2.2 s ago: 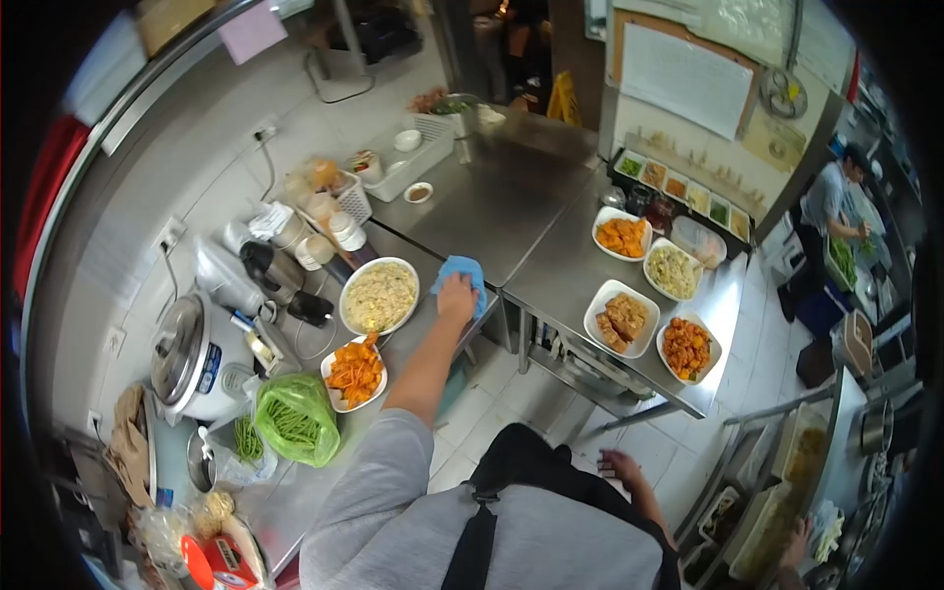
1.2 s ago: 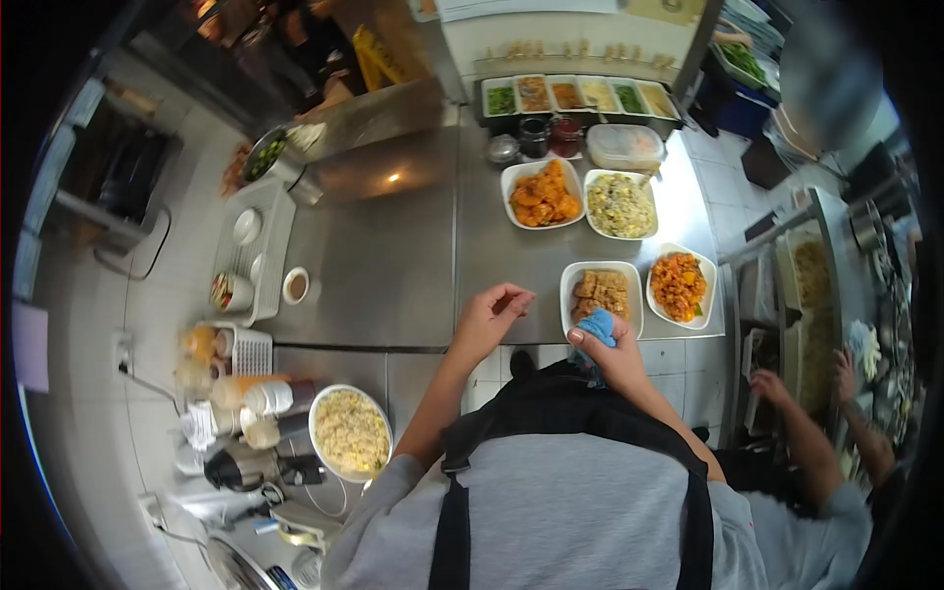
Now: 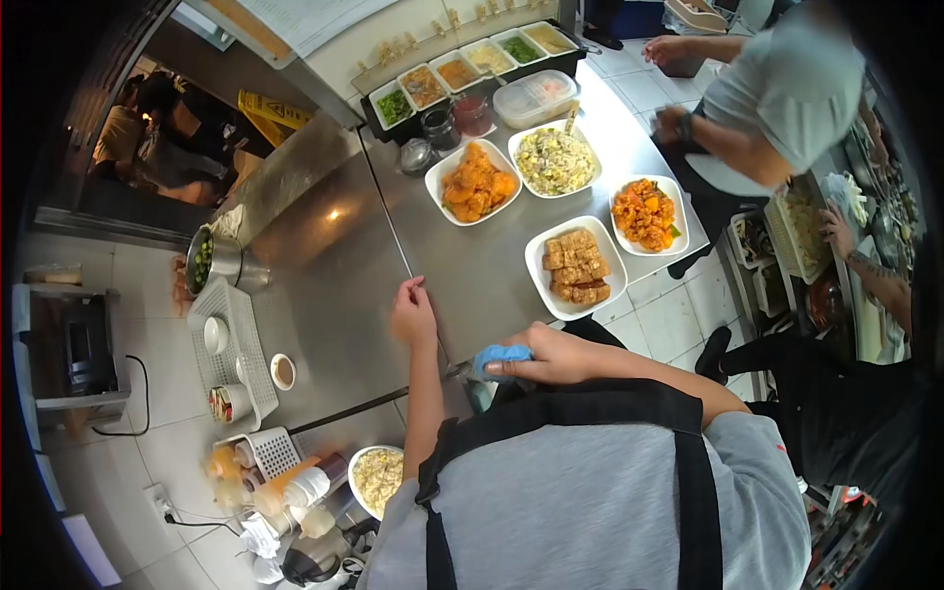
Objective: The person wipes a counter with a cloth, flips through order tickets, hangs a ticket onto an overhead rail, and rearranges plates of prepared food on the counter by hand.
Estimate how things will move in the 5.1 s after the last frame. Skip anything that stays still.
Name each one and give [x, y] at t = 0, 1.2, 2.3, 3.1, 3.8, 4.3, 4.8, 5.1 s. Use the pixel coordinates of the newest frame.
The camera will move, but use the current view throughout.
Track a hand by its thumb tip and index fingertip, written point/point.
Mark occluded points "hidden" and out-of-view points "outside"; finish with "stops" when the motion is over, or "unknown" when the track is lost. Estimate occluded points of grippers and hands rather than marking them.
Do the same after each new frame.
blue cleaning cloth: [501, 358] [496, 362] [418, 332] [425, 324] stops
metal tongs: hidden hidden hidden outside outside [593, 587] [706, 227] [668, 211]
left hand: [416, 285]/[418, 279] [419, 290]/[422, 283] [430, 551]/[415, 546] outside outside [599, 580]/outside [717, 409]/[733, 396] [697, 396]/[709, 383]
right hand: [495, 371]/[504, 366] [493, 377]/[495, 360] [451, 336]/[420, 327] [568, 474]/[548, 469] [560, 581]/[544, 578] [587, 585]/[554, 572] [733, 249]/[721, 234] [698, 220]/[689, 220]

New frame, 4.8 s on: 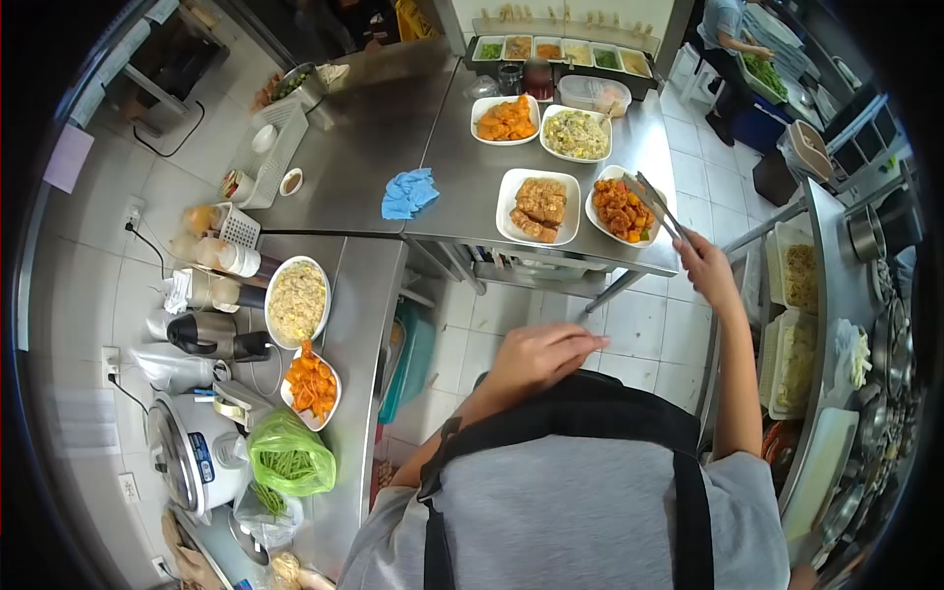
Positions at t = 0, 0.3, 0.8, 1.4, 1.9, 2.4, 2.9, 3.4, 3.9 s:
metal tongs: [659, 211] [637, 195] [661, 189] [670, 196] [480, 318] [244, 537] hidden hidden hidden
left hand: [581, 354]/[600, 341] [569, 334]/[584, 320] [568, 315]/[584, 301] [572, 313]/[587, 298] [478, 320]/[483, 298] [233, 547]/[234, 531] [220, 536]/[229, 546] [184, 381]/[179, 375] [398, 214]/[381, 199]
right hand: [677, 240]/[675, 232] [659, 212]/[656, 218] [685, 216]/[677, 217] [684, 220]/[687, 211] [478, 337]/[453, 277] [363, 423]/[342, 399] [329, 403]/[316, 389] [535, 83]/[534, 78] [546, 66]/[542, 69]

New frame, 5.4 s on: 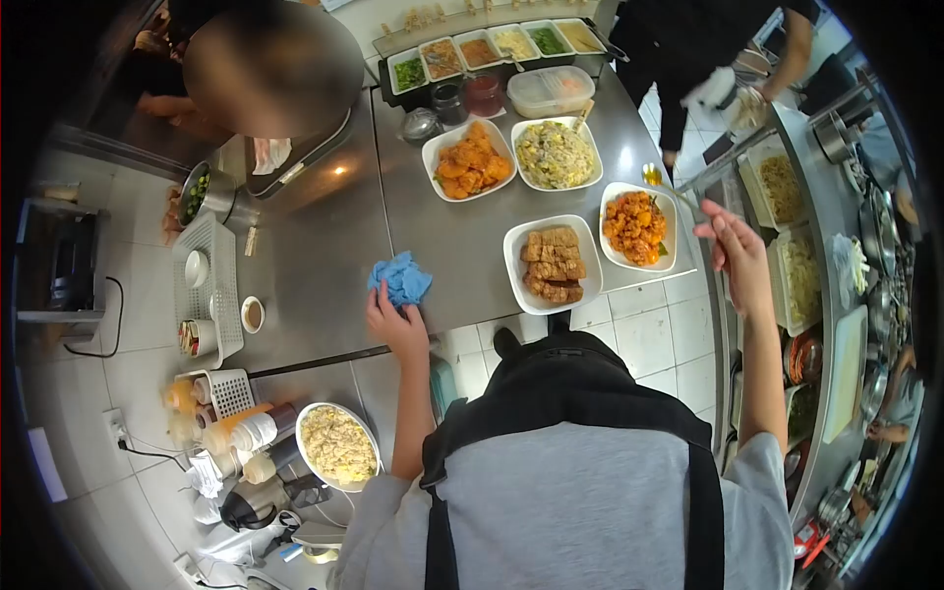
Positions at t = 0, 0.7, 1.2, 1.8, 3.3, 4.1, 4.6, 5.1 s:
small metal oil ladle: [671, 187] [655, 195] [491, 83] hidden hidden hidden hidden hidden
long metal spoon: hidden hidden hidden [492, 56] [681, 279] [695, 259] [709, 266] [703, 267]
left hand: [405, 305]/[382, 283] [404, 290]/[385, 265] [403, 290]/[384, 267] [401, 288]/[382, 266] [637, 280]/[635, 260] [635, 317]/[625, 301] [659, 271]/[651, 261] [675, 277]/[663, 268]
right hand: [716, 220]/[702, 207] [691, 221]/[680, 211] [504, 69]/[501, 67] [497, 58]/[493, 57] [718, 316]/[703, 299] [727, 274]/[710, 262] [748, 282]/[730, 271] [741, 277]/[723, 267]

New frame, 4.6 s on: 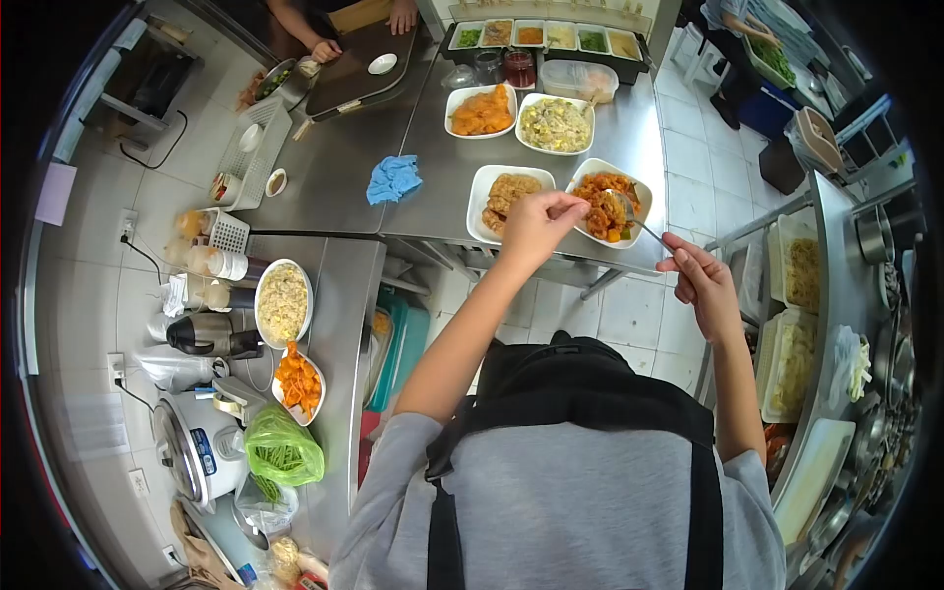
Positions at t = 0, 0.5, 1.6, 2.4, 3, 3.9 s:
long metal spoon: [639, 221] [633, 222] [552, 49] hidden hidden hidden
wooden clothespin: [302, 128] [302, 128] [302, 128] [302, 128] [316, 138] [342, 156]
wooden clothespin: [350, 106] [350, 106] [350, 106] [350, 106] [336, 130] [347, 145]
left hand: [584, 211]/[581, 204] [594, 216]/[588, 209] [457, 469]/[458, 461] [280, 161]/[281, 159] [305, 146]/[303, 143] [332, 162]/[334, 144]
right hand: [681, 251]/[666, 239] [675, 245]/[659, 232] [574, 56]/[569, 49] [394, 85]/[392, 81] [327, 143]/[321, 127] [345, 140]/[346, 136]

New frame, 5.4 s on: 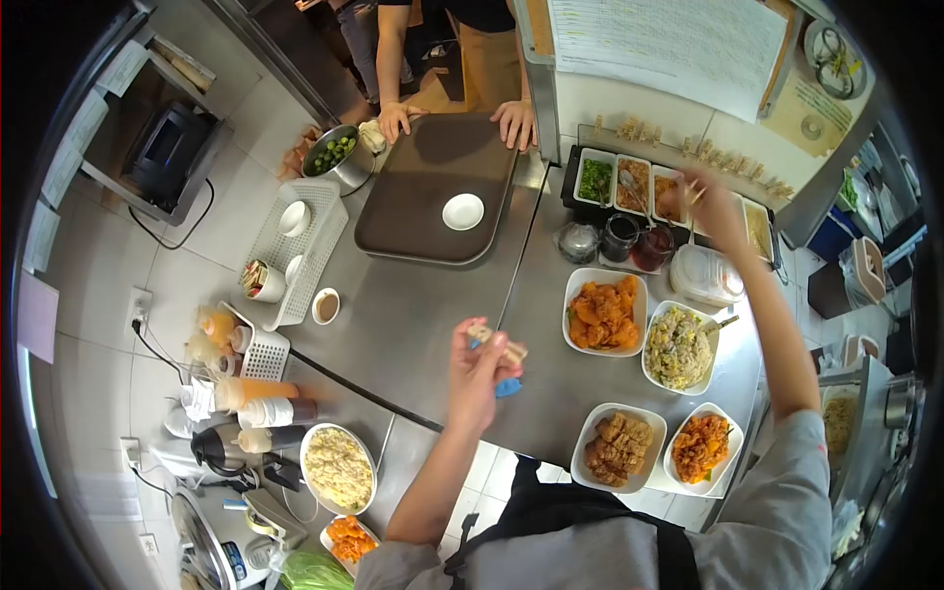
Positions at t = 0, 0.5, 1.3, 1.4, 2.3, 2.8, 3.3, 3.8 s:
blue cleaning cloth: [507, 385] [507, 385] [507, 385] [490, 364] [490, 333] [499, 328] [480, 339] [485, 345]
wooden clothespin: [497, 344] [600, 292] hidden hidden hidden hidden hidden hidden
black smartphone: [282, 471] [282, 471] [282, 471] [282, 471] [282, 471] [282, 471] [283, 467] [273, 489]
left hand: [501, 335]/[485, 318] [579, 319]/[564, 302] [479, 427]/[459, 409] [477, 397]/[461, 379] [214, 420]/[212, 419] [222, 463]/[221, 458] [281, 465]/[260, 482] [270, 502]/[253, 503]
right hand: [671, 196]/[676, 176] [631, 290]/[624, 275] [666, 131]/[663, 104] [647, 144]/[642, 109] [494, 358]/[497, 348] [496, 355]/[506, 341] [465, 345]/[474, 321] [136, 323]/[149, 300]

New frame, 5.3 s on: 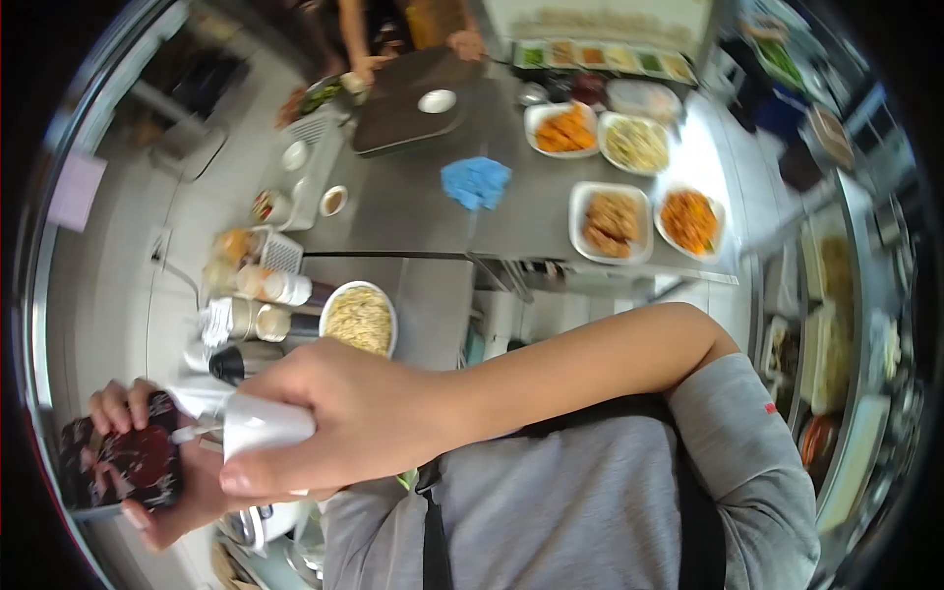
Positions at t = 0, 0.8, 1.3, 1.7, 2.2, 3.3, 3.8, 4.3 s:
black smartphone: [122, 454] [610, 329] hidden hidden hidden hidden hidden hidden
white charger with cable: [267, 432] [649, 444] [662, 446] [757, 411] [703, 368] [727, 402] [841, 290] [834, 156]
left hand: [142, 512]/[95, 442] [627, 347]/[627, 312] [631, 271]/[630, 251] [682, 457]/[684, 450] [701, 338]/[690, 349] [720, 394]/[723, 398] [837, 281]/[829, 279] [817, 157]/[817, 161]
right hand: [253, 485]/[280, 459] [655, 433]/[637, 440] [668, 436]/[654, 435] [763, 411]/[753, 401] [686, 379]/[686, 369] [717, 411]/[733, 384] [832, 289]/[839, 270] [835, 164]/[839, 139]

